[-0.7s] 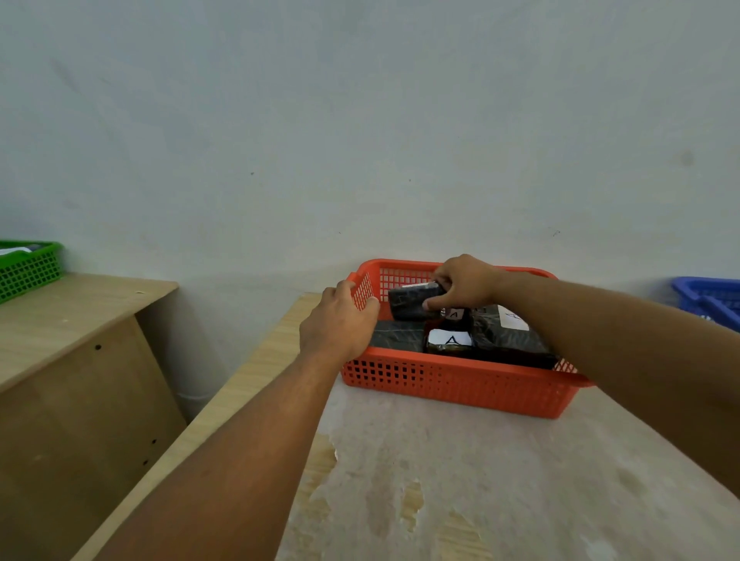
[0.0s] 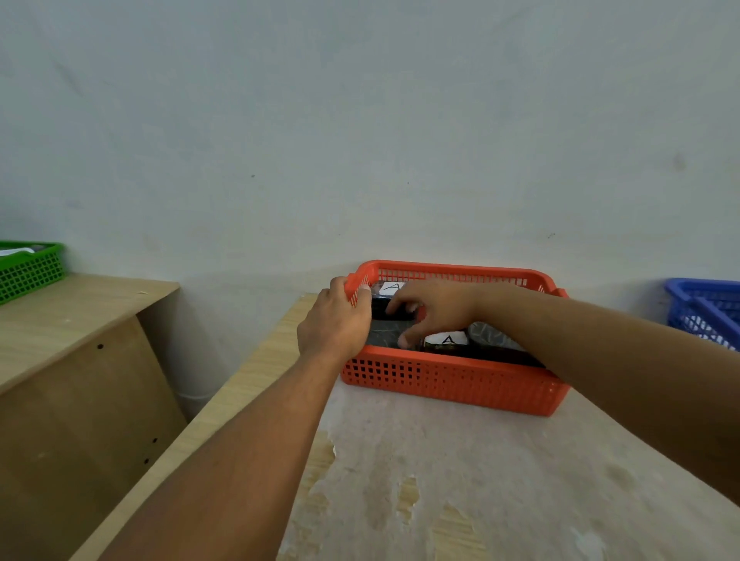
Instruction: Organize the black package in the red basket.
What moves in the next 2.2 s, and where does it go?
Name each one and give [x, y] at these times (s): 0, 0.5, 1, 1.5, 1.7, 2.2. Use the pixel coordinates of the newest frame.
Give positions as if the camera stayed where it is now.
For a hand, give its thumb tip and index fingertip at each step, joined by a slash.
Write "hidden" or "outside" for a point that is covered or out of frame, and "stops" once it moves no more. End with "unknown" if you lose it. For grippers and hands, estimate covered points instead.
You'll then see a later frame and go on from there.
flat black package with white A label: [391, 334] [390, 328] [393, 314] [391, 334] stops
left hand: [363, 283]/[344, 279] [359, 282]/[341, 280] [359, 280]/[341, 280] [357, 279]/[339, 279] [352, 280]/[346, 286] [339, 290]/[340, 293]
right hand: [398, 340]/[388, 309] [396, 328]/[391, 312] [402, 300]/[396, 285] [395, 322]/[405, 312] [394, 341]/[402, 329] [507, 293]/[491, 299]

